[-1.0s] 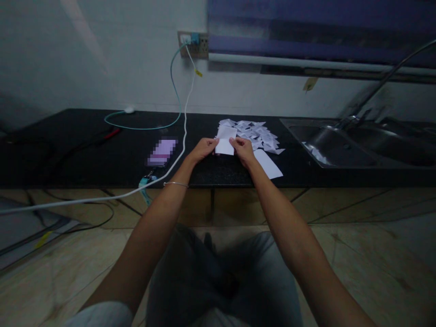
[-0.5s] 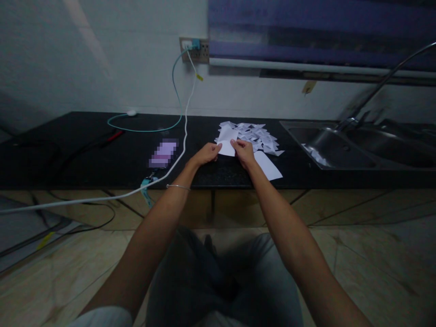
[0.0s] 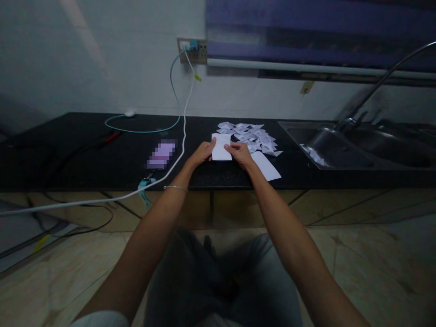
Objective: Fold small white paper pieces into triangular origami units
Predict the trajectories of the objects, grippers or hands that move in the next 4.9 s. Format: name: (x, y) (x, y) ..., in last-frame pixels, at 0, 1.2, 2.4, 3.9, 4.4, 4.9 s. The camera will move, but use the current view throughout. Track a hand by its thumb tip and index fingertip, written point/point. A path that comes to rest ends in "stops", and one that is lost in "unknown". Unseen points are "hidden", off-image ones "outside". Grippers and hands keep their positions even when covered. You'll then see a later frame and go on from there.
left hand: (218, 139)/(215, 155) (216, 149)/(219, 146) (223, 145)/(221, 152) (225, 145)/(219, 156) (223, 145)/(218, 156) (221, 145)/(220, 154)

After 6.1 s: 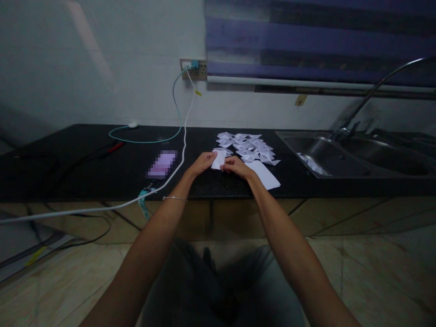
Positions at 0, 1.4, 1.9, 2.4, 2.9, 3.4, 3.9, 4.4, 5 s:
left hand: (220, 153)/(216, 163) (224, 157)/(216, 170) (216, 147)/(215, 161) (224, 164)/(220, 167) (223, 160)/(219, 165) (220, 153)/(222, 163) (220, 154)/(217, 160) (220, 156)/(219, 155) (221, 161)/(220, 162)
right hand: (221, 168)/(224, 172) (223, 157)/(223, 162) (223, 159)/(221, 161) (225, 156)/(225, 155) (223, 154)/(229, 159) (220, 157)/(224, 164) (219, 164)/(218, 169) (226, 157)/(225, 160) (225, 154)/(227, 156)

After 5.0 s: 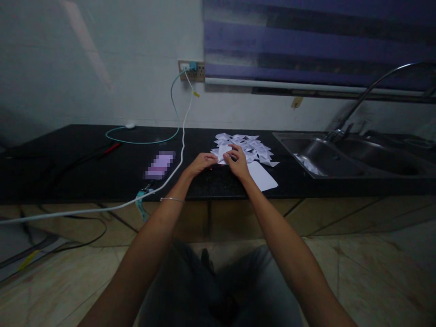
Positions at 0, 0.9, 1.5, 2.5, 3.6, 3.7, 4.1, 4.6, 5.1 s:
small white paper sheet: (223, 155) (224, 158) (224, 159) (224, 159) (226, 159) (226, 158) (227, 157) (225, 157) (221, 166)
right hand: (224, 155)/(225, 157) (222, 155)/(225, 157) (223, 154)/(225, 157) (224, 154)/(227, 158) (224, 153)/(228, 154) (223, 154)/(230, 148) (221, 157)/(229, 147) (227, 151)/(226, 158) (220, 158)/(224, 167)

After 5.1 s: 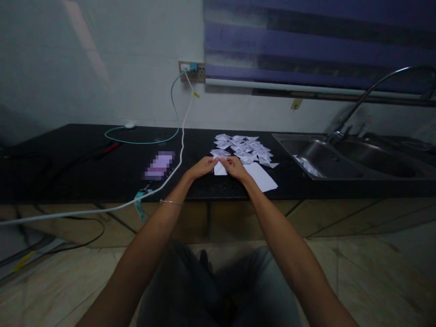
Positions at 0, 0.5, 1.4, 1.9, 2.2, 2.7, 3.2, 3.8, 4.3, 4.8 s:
small white paper sheet: (220, 167) (218, 164) (216, 158) (216, 154) (217, 155) stops
left hand: (222, 159)/(217, 169) (216, 153)/(212, 167) (215, 149)/(216, 163) (216, 155)/(216, 158) (217, 155)/(217, 160) (218, 155)/(218, 158) (221, 158)/(220, 160) stops
right hand: (219, 159)/(224, 168) (216, 163)/(218, 167) (217, 164)/(214, 163) (220, 157)/(220, 159) (222, 156)/(222, 159) (221, 157)/(221, 161) (221, 156)/(222, 159) (221, 157)/(222, 161) (220, 157)/(222, 159) (220, 159)/(226, 156)

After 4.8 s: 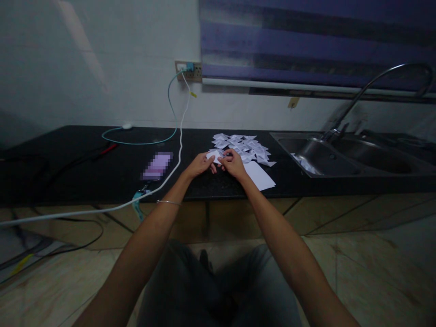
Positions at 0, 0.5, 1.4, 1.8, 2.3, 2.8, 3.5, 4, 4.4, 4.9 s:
right hand: (218, 158)/(224, 155) (218, 158)/(224, 156) (217, 159)/(220, 156) (215, 162)/(215, 162) (215, 161)/(215, 165) (214, 162)/(213, 165) (214, 161)/(211, 171) (214, 160)/(211, 170) (216, 160)/(213, 168) (213, 160)/(214, 162)

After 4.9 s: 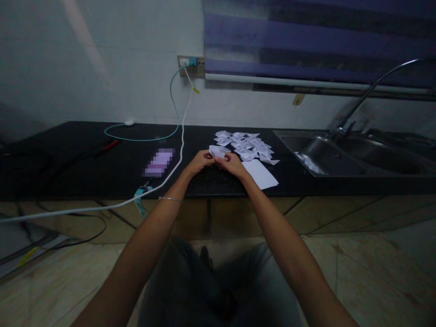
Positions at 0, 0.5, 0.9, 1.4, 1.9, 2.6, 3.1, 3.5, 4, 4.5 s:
small white paper sheet: (218, 153) (217, 151) (220, 150) (217, 153) (216, 156) (219, 166) (220, 158) (217, 157) (216, 154) (217, 153)
left hand: (219, 160)/(217, 158) (217, 161)/(215, 156) (220, 158)/(218, 154) (219, 157)/(220, 156) (212, 151)/(219, 151) (222, 162)/(220, 166) (221, 160)/(217, 165) stops
right hand: (215, 157)/(216, 160) (222, 154)/(224, 152) (221, 156)/(222, 156) (222, 155)/(221, 155) (225, 154)/(220, 151) (221, 156)/(222, 151) (225, 154)/(224, 153) (222, 158)/(219, 154) (224, 157)/(218, 153) (224, 156)/(223, 153)

